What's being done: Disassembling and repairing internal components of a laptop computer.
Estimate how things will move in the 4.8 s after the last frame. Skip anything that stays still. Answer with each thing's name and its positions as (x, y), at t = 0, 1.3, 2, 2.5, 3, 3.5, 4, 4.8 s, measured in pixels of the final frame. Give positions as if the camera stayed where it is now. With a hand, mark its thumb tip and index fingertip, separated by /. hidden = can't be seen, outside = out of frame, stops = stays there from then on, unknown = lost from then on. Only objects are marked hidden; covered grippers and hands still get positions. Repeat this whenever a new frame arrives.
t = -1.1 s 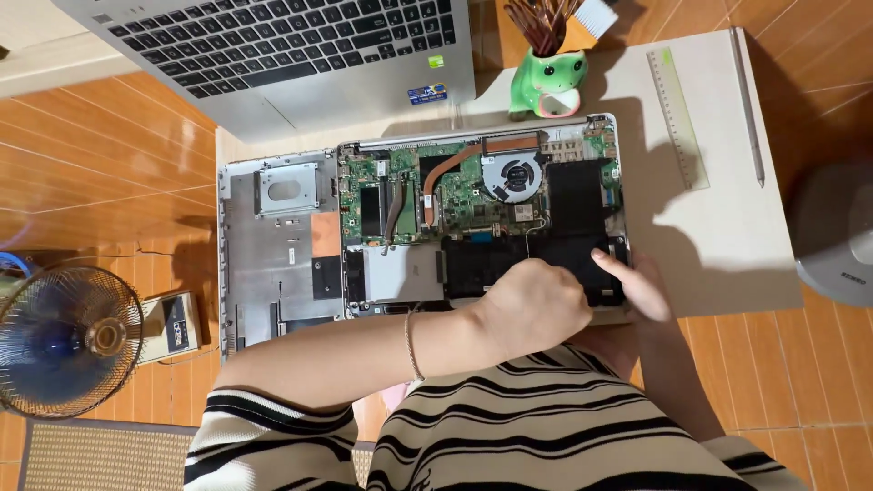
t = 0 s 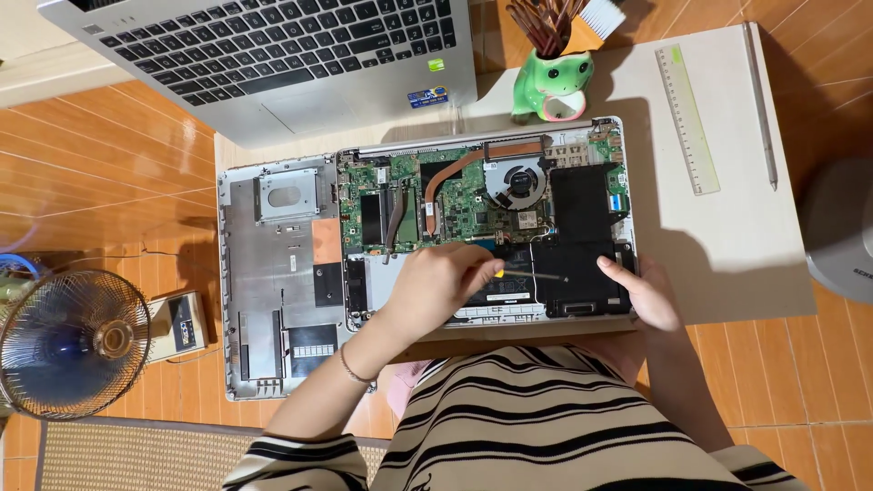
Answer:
metal tweezers: (394, 220) (394, 220) (392, 214) (374, 211) (370, 230) (473, 207) (607, 221) (583, 168)
left hand: (504, 272)/(485, 269) (486, 277)/(479, 256) (398, 228)/(376, 223) (366, 228)/(356, 231) (385, 226)/(388, 215) (510, 213)/(510, 202) (626, 235)/(622, 223) (610, 184)/(609, 174)
right hand: (604, 259)/(606, 252) (601, 262)/(610, 250) (602, 257)/(605, 251) (604, 260)/(622, 243) (605, 261)/(612, 249) (604, 266)/(617, 238) (603, 265)/(600, 257) (599, 265)/(597, 263)

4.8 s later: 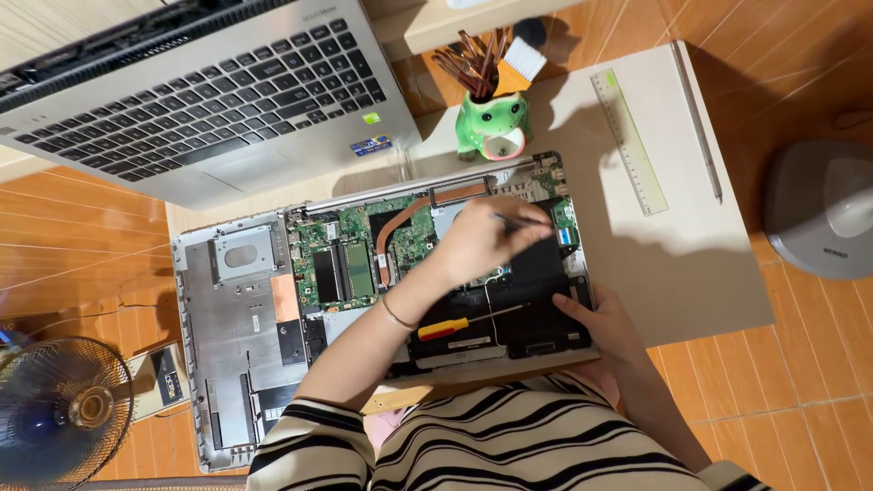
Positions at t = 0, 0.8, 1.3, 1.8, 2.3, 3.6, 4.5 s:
metal tweezers: (520, 221) (474, 154) (358, 254) (263, 336) (261, 336) (254, 344) (254, 344)
left hand: (547, 237)/(546, 225) (491, 159)/(486, 153) (283, 279)/(267, 251) (301, 357)/(255, 325) (291, 348)/(249, 324) (393, 398)/(382, 360) (443, 352)/(436, 329)
right hand: (560, 298)/(560, 294) (559, 297)/(560, 290) (561, 294)/(567, 288) (578, 292)/(586, 284) (584, 288)/(590, 282) (551, 256)/(555, 207) (547, 200)/(555, 192)

